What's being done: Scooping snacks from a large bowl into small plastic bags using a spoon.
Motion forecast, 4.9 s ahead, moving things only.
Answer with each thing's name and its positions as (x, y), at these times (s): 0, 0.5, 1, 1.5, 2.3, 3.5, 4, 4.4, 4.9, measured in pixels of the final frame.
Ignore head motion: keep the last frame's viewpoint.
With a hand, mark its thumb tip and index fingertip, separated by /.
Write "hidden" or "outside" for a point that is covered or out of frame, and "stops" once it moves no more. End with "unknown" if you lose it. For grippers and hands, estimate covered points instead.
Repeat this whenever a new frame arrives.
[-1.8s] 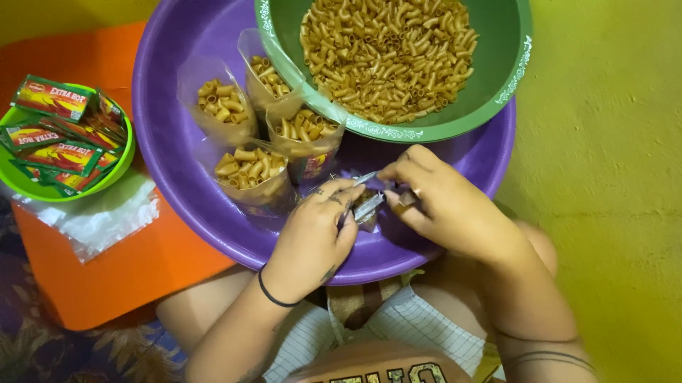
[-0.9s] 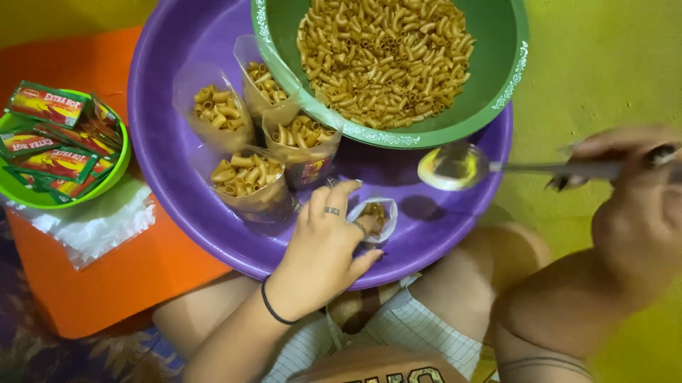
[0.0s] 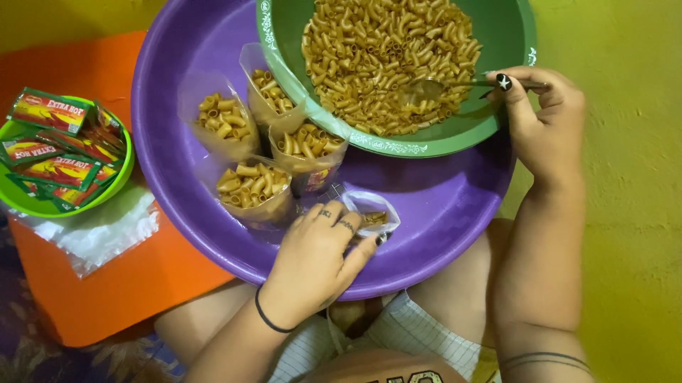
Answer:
metal spoon: (474, 84) (463, 100) (481, 91) (478, 178) (505, 228) (460, 184) (464, 193) (448, 211) (454, 203)
small clear plastic snack bag: (371, 216) (381, 227) (377, 229) (377, 228) (371, 222) (372, 225) (373, 225) (368, 224) (371, 218)
left hand: (369, 241)/(360, 222) (363, 235)/(367, 212) (352, 235)/(359, 225) (356, 231)/(352, 217) (350, 233)/(350, 220) (352, 225)/(349, 217) (350, 228)/(349, 219) stops
right hand: (501, 82)/(496, 76) (504, 69)/(493, 77) (535, 55)/(522, 65) (521, 141)/(510, 147) (496, 258)/(500, 232) (409, 196)/(418, 185) (408, 209)/(416, 193) (382, 237)/(385, 224) (396, 226)/(399, 213)

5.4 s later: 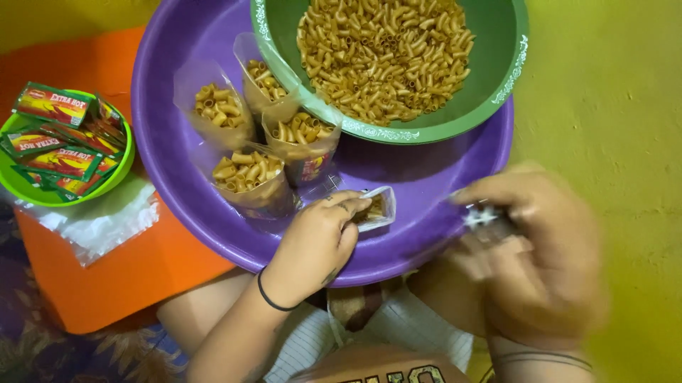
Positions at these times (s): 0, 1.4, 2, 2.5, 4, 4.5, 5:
metal spoon: (490, 229) (452, 70) (469, 150) (437, 200) (427, 203) (513, 80) (446, 57)
left hand: (348, 228)/(366, 203) (348, 223)/(364, 195) (347, 222)/(360, 197) (347, 219)/(357, 188) (348, 216)/(359, 188) (346, 219)/(363, 195) (349, 215)/(358, 195)
right hand: (477, 227)/(469, 192) (492, 44)/(488, 48) (512, 110)/(513, 111) (437, 209)/(433, 207) (448, 219)/(441, 216) (573, 75)/(564, 73) (475, 49)/(475, 39)

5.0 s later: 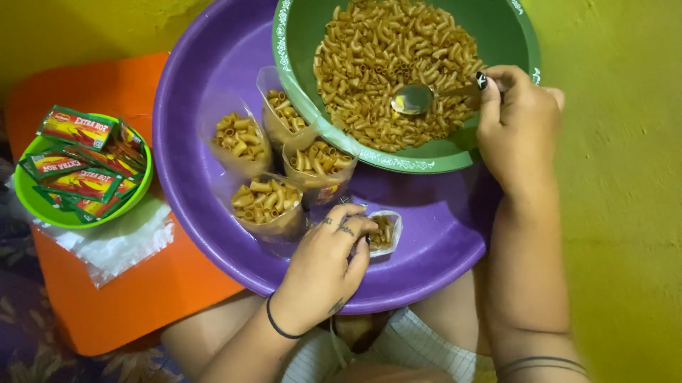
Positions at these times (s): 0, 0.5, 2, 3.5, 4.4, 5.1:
metal spoon: (460, 91) (433, 105) (440, 224) (443, 235) (451, 232) (454, 228)
left hand: (363, 246)/(372, 226) (363, 246)/(371, 228) (358, 248)/(370, 219) (384, 262)/(381, 239) (387, 269)/(385, 244) (366, 247)/(369, 235)
right hand: (489, 84)/(489, 75) (459, 95)/(453, 90) (471, 220)/(460, 205) (460, 246)/(457, 248) (465, 245)/(462, 243) (471, 241)/(468, 236)

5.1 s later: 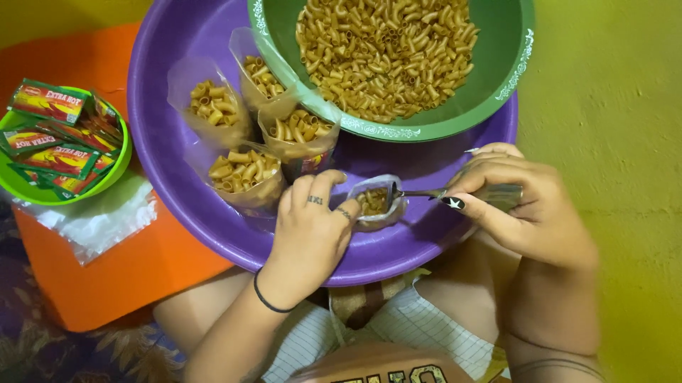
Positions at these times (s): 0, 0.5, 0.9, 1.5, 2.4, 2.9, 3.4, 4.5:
metal spoon: (439, 194) (545, 62) (487, 53) (458, 67) (497, 137) (449, 186) (441, 198) (434, 204)
left hand: (352, 218)/(355, 206) (374, 235)/(363, 196) (375, 235)/(364, 195) (372, 232)/(362, 191) (359, 224)/(361, 200) (351, 229)/(360, 205) (348, 216)/(356, 205) (358, 225)/(365, 212)
right hand: (457, 206)/(453, 201) (599, 51)/(606, 43) (517, 43)/(510, 40) (484, 54)/(487, 50) (551, 107)/(553, 103) (477, 175)/(474, 166) (455, 211)/(445, 205) (460, 222)/(453, 216)

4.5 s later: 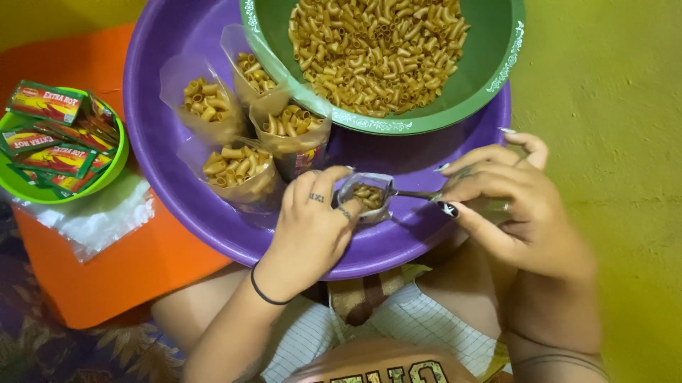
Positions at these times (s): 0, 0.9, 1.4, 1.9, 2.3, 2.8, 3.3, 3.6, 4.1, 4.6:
metal spoon: (428, 196) (427, 194) (429, 195) (432, 182) (427, 177) (474, 54) (419, 48) (401, 46) (394, 36) (430, 46)
left hand: (354, 219)/(360, 205) (361, 224)/(363, 206) (353, 222)/(358, 206) (362, 224)/(360, 209) (363, 220)/(357, 207) (373, 230)/(354, 192) (359, 218)/(353, 184) (359, 219)/(355, 185) (361, 222)/(355, 186) (360, 227)/(357, 198)
right hand: (455, 213)/(447, 208) (444, 208)/(437, 206) (449, 207)/(444, 205) (447, 195)/(447, 199) (443, 191)/(441, 193) (518, 42)/(522, 32) (444, 41)/(441, 33) (425, 44)/(419, 39) (420, 41)/(404, 29) (482, 43)/(469, 28)

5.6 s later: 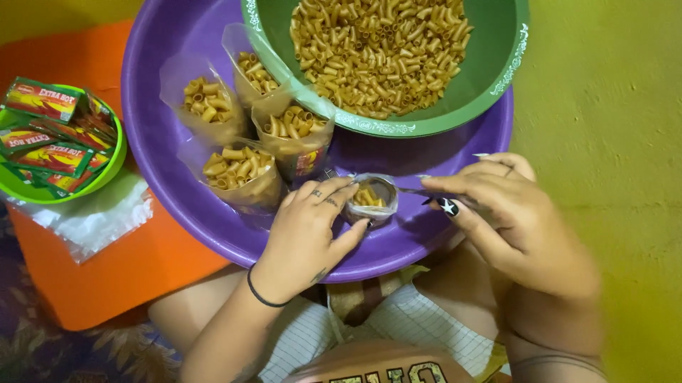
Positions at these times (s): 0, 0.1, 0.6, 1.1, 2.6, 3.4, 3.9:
metal spoon: (424, 193) (420, 189) (437, 199) (440, 206) (446, 197) (496, 50) (432, 38)
left hand: (361, 225)/(356, 186) (366, 230)/(355, 184) (351, 221)/(350, 209) (352, 225)/(353, 208) (350, 217)/(349, 199) (381, 242)/(363, 212) (378, 238)/(364, 206)
right hand: (457, 217)/(428, 187) (455, 216)/(423, 191) (462, 216)/(453, 212) (471, 217)/(462, 216) (472, 211)/(464, 210) (568, 34)/(563, 28) (466, 23)/(461, 27)

